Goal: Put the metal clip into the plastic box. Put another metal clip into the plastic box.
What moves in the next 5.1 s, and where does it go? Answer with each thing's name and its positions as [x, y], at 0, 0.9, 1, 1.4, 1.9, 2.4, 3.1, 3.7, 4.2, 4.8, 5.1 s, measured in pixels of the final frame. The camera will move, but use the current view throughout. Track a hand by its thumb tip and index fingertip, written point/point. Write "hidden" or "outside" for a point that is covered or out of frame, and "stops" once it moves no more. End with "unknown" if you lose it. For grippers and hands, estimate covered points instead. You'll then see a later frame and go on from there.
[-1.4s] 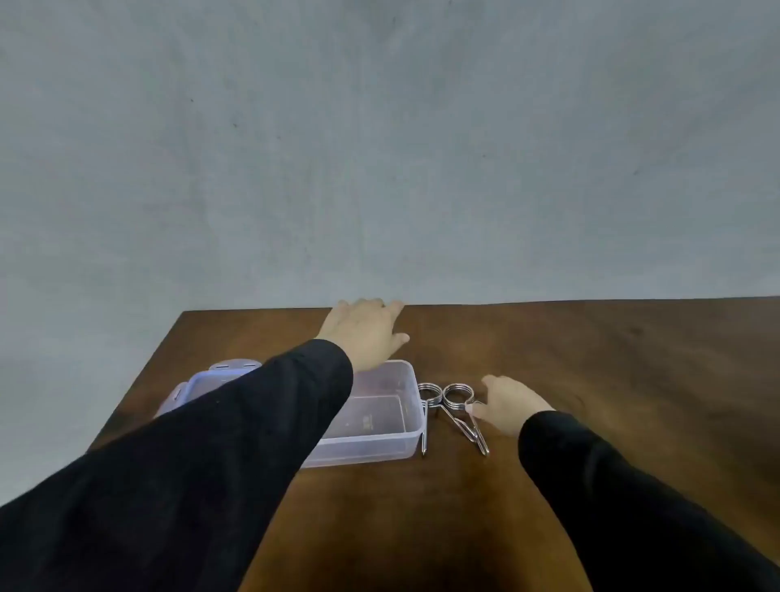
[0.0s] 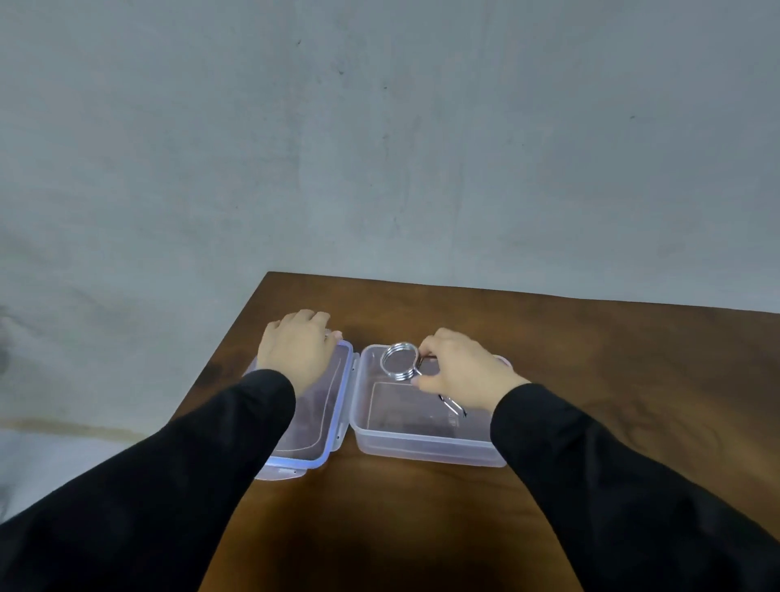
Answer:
metal spring clip: [420, 372] [400, 415] stops
metal spring clip: [531, 413] [531, 413] [531, 413] [530, 413] [529, 412] [535, 415] [413, 383] [400, 407] stops
left hand: [332, 331]/[323, 323] [329, 378]/[326, 366] [328, 378]/[325, 366] [330, 380]/[326, 369] [328, 380]/[325, 370] [328, 380]/[325, 370] [328, 379]/[326, 368] [329, 379]/[326, 367] [329, 379]/[326, 367] [330, 378]/[326, 363] [343, 410]/[333, 404]
right hand: [412, 377]/[419, 362] [396, 422]/[394, 401] [396, 424]/[393, 398] [447, 344]/[451, 336] [513, 405]/[541, 430] [523, 417]/[540, 426] [406, 388]/[408, 371] [395, 419]/[395, 404] [390, 419]/[395, 400] [388, 402]/[395, 374] [392, 368]/[388, 366]

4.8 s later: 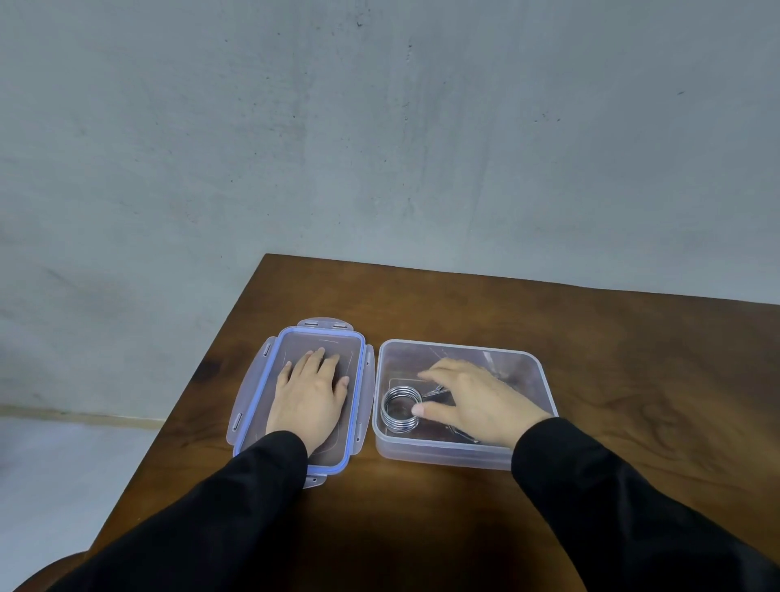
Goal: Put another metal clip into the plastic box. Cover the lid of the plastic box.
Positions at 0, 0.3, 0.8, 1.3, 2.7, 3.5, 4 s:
clear plastic lid with blue rim: [302, 398] [302, 398] [302, 398] [322, 333] [467, 396] [471, 394] [476, 394]
left hand: [344, 375]/[337, 357] [365, 413]/[351, 405] [320, 478]/[320, 475] [238, 339]/[253, 323] [375, 356]/[367, 387] [400, 383]/[383, 353] [439, 407]/[426, 369]
right hand: [414, 405]/[417, 372] [421, 369]/[414, 365] [402, 387]/[393, 385] [450, 332]/[445, 305] [559, 382]/[569, 414] [549, 392]/[531, 382] [520, 357]/[529, 326]

